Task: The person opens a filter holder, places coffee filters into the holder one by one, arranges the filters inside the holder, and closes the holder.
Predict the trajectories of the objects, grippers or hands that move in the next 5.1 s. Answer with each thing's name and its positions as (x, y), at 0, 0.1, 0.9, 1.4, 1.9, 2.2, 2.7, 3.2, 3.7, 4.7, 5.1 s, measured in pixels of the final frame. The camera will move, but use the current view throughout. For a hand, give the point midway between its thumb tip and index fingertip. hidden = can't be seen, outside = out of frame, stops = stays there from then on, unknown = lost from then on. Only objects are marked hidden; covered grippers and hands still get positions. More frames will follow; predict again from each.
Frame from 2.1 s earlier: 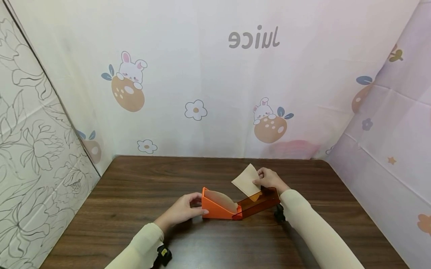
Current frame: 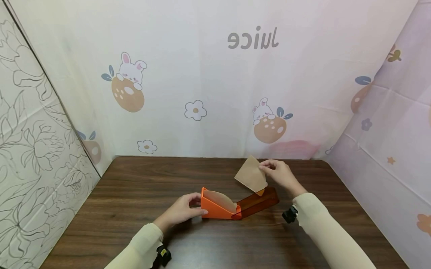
brown paper coffee filter: (251, 175) (251, 174) (250, 171) (247, 169) (241, 171) (238, 173) (232, 179) (228, 185) (225, 190) (222, 195) (222, 198)
right hand: (266, 167) (266, 166) (265, 163) (263, 161) (257, 163) (254, 165) (247, 171) (241, 177) (235, 183) (233, 188) (231, 192)

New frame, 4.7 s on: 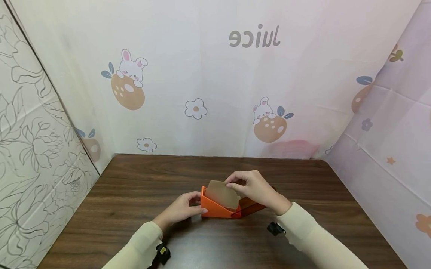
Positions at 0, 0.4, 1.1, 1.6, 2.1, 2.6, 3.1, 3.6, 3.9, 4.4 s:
right hand: (233, 188) (231, 191) (229, 196) (228, 197) (227, 199) (227, 198) (228, 196) (231, 193) (234, 189) (242, 186)

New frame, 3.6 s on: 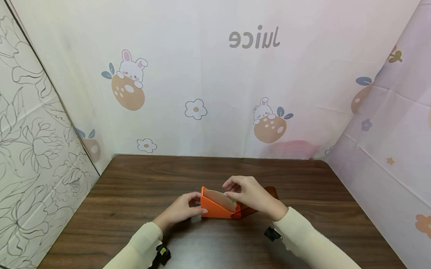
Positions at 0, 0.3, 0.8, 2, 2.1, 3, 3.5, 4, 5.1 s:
right hand: (231, 194) (234, 190) (242, 186) (265, 192) (267, 194) (274, 200) (274, 200) (273, 199) (262, 194)

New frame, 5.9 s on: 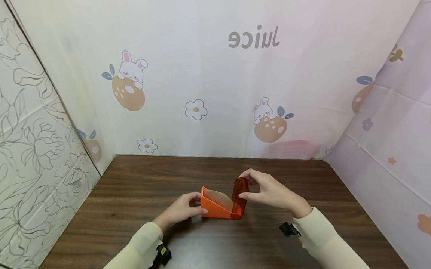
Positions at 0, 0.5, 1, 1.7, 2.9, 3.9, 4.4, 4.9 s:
right hand: (246, 190) (238, 190) (232, 191) (220, 193) (212, 195) (211, 196) (216, 197) (225, 199)

